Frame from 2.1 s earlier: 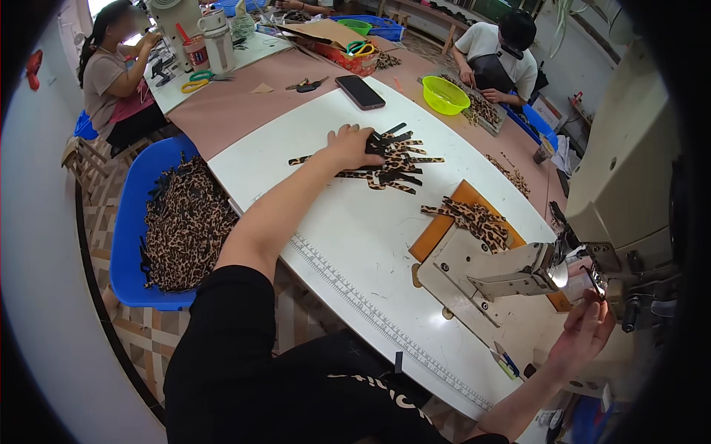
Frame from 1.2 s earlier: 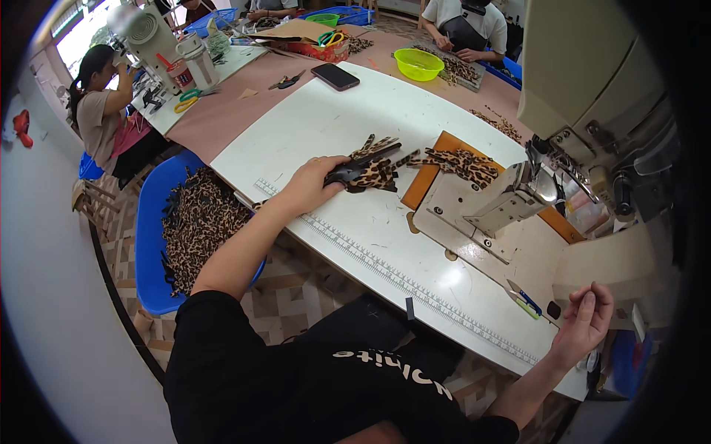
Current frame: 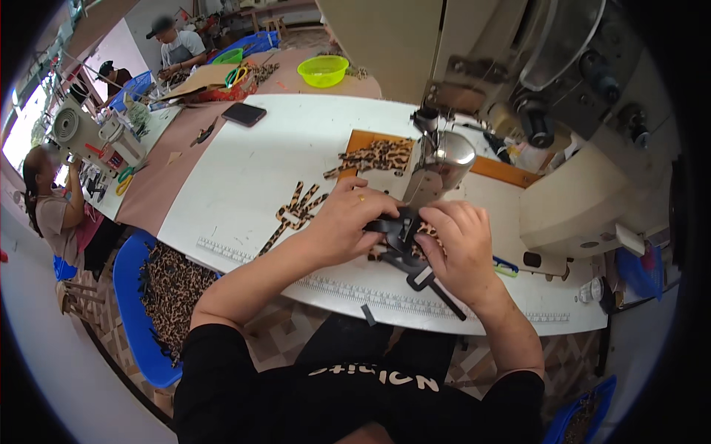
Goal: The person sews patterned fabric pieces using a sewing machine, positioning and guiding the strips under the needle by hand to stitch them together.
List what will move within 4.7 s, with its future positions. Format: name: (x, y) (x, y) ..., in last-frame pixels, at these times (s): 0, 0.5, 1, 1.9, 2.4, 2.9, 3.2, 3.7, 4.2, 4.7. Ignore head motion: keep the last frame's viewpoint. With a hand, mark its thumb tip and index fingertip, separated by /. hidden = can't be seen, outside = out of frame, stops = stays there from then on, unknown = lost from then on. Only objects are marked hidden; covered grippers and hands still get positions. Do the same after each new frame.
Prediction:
bunch of leopard-print and black fabric pieces: (405, 239) (418, 221) stops
leopard-print multi-strap fabric piece: hidden (435, 174) (450, 142) (442, 141) (450, 129) (451, 153) (451, 149) (455, 140) (446, 140) (455, 148)
left hand: (384, 238)/(396, 215) (436, 176)/(421, 158) (428, 160)/(436, 139) (415, 147)/(432, 140) (408, 140)/(424, 128) (435, 170)/(454, 152) (431, 166)/(456, 151) (417, 153)/(433, 139) (412, 143)/(424, 133) (426, 161)/(439, 147)
right hand: (426, 239)/(428, 215) (495, 197)/(500, 174) (465, 166)/(464, 143) (480, 160)/(463, 139) (481, 161)/(468, 135) (471, 167)/(461, 140) (469, 160)/(459, 136) (469, 174)/(466, 149) (459, 162)/(457, 136) (473, 170)/(472, 141)

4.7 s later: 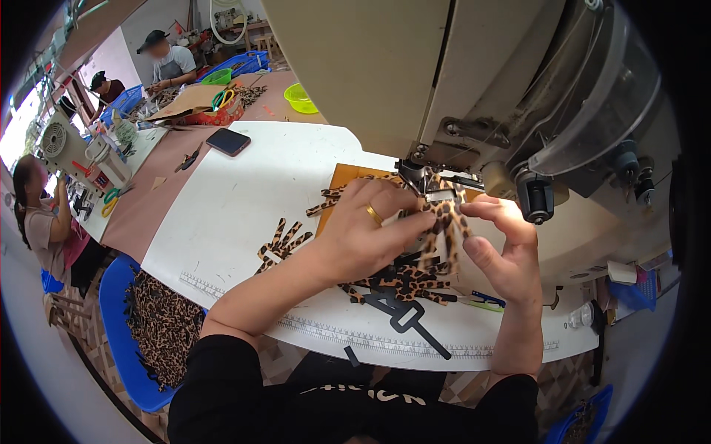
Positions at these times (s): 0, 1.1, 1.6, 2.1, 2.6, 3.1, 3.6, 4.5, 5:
leopard-print multi-strap fabric piece: (442, 216) (438, 217) (436, 198) (423, 226) (425, 231) (427, 228) (426, 236) (388, 197) (380, 205)
left hand: (409, 228)/(425, 217) (406, 234)/(428, 214) (400, 217)/(418, 204) (405, 231)/(425, 205) (410, 252)/(431, 240) (411, 241)/(431, 228) (407, 241)/(425, 235) (387, 193)/(398, 191) (395, 203)/(403, 193)
right hand: (460, 247)/(462, 208) (456, 242)/(457, 214) (458, 236)/(459, 206) (453, 275)/(441, 250) (469, 224)/(487, 209) (465, 234)/(461, 220) (450, 245)/(448, 237) (440, 255)/(434, 218) (429, 254)/(423, 224)

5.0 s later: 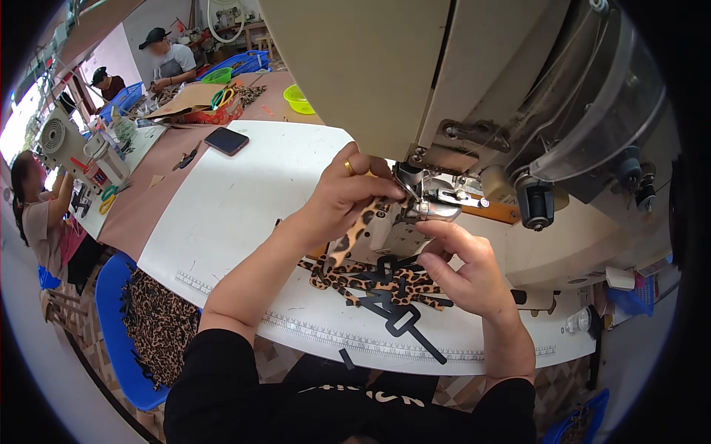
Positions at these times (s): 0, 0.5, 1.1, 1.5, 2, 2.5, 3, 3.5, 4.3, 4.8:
leopard-print multi-strap fabric piece: (375, 208) (396, 206) (416, 210) (420, 207) (417, 220) (414, 220) (395, 219) (392, 208) (425, 216) (439, 212)
left hand: (392, 206)/(399, 196) (386, 206)/(406, 201) (398, 230)/(417, 222) (402, 222)/(420, 213) (404, 227)/(422, 224) (401, 229)/(412, 216) (393, 231)/(397, 212) (393, 219)/(394, 205) (416, 223)/(424, 211) (426, 220)/(438, 209)
right hand: (425, 258)/(419, 228) (426, 253)/(423, 225) (469, 234)/(456, 220) (458, 241)/(453, 233) (414, 275)/(414, 266) (418, 244)/(419, 246) (413, 229)/(404, 227) (411, 222)/(412, 211) (430, 235)/(435, 222) (440, 237)/(440, 206)

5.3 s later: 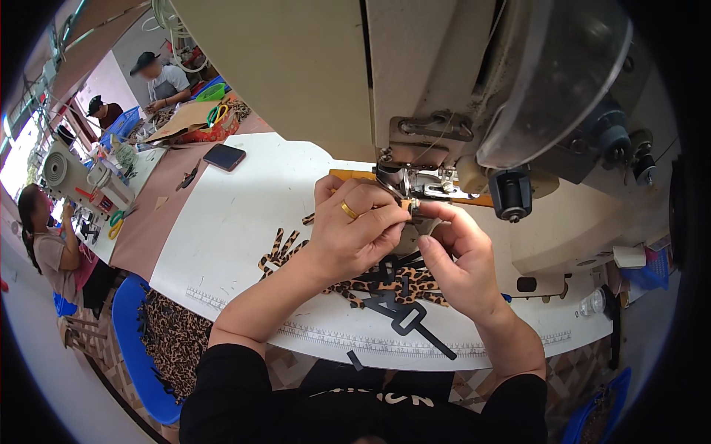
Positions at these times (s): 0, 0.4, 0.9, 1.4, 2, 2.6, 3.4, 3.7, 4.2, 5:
leopard-print multi-strap fabric piece: (408, 206) (392, 206) (391, 193) (387, 195) (390, 190) (375, 233) (379, 244) (376, 252) (386, 214) (372, 204)
left hand: (394, 222)/(404, 215) (376, 213)/(383, 201) (365, 206)/(372, 189) (361, 208)/(373, 200) (359, 200)/(366, 192) (382, 215)/(380, 198) (386, 213)/(376, 193) (381, 208)/(366, 190) (379, 240)/(382, 224) (358, 209)/(369, 199)
right hand: (420, 241)/(420, 207) (409, 249)/(410, 206) (456, 225)/(459, 209) (410, 231)/(397, 203) (405, 229)/(400, 193) (416, 232)/(422, 222) (418, 232)/(426, 223) (410, 233)/(405, 216) (412, 229)/(406, 205) (392, 258)/(387, 227)

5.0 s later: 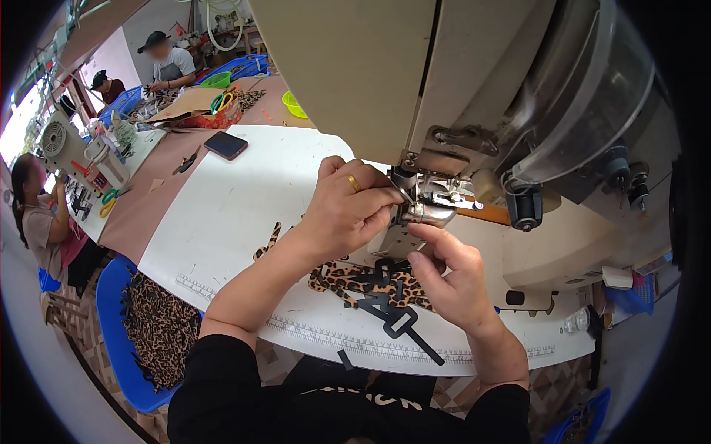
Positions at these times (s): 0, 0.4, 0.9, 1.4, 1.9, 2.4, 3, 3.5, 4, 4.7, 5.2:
leopard-print multi-strap fabric piece: (398, 204) (402, 204) (407, 235) (390, 223) (405, 225) (405, 219) (406, 240) (411, 221) (399, 188) (394, 189) (387, 289)
left hand: (383, 208)/(396, 200) (387, 211)/(399, 203) (400, 233)/(410, 220) (383, 196)/(385, 185) (387, 201)/(382, 197) (387, 213)/(375, 199) (391, 235)/(406, 224) (407, 221)/(413, 212) (412, 175)/(422, 160) (412, 195)/(417, 180) (372, 271)/(389, 268)
right hand: (413, 257)/(411, 227) (414, 262)/(410, 240) (413, 252)/(421, 229) (414, 249)/(409, 233) (442, 231)/(430, 222) (450, 219)/(439, 215) (422, 247)/(423, 233) (423, 246)/(424, 213) (448, 246)/(448, 223) (424, 272)/(432, 235) (385, 318)/(397, 273)

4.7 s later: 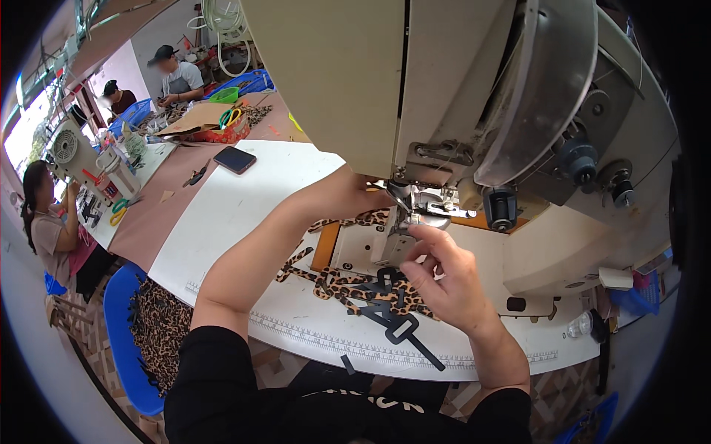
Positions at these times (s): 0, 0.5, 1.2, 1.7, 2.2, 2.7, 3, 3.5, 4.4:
leopard-print multi-strap fabric piece: (382, 198) (374, 281) (399, 253) (395, 222) (400, 213) (400, 228) (401, 217) (400, 210) (381, 258)
left hand: (398, 202)/(403, 189) (362, 267)/(377, 264) (390, 237)/(399, 230) (378, 199)/(375, 191) (384, 243)/(399, 231) (392, 239)/(408, 228) (389, 237)/(399, 228) (393, 219)/(397, 207) (386, 249)/(382, 239)
right hand: (407, 268)/(413, 235) (371, 306)/(380, 266) (426, 233)/(424, 231) (441, 211)/(437, 218) (433, 229)/(432, 246) (405, 247)/(403, 261) (396, 244)/(393, 258) (400, 244)/(396, 259) (395, 254)/(397, 236)

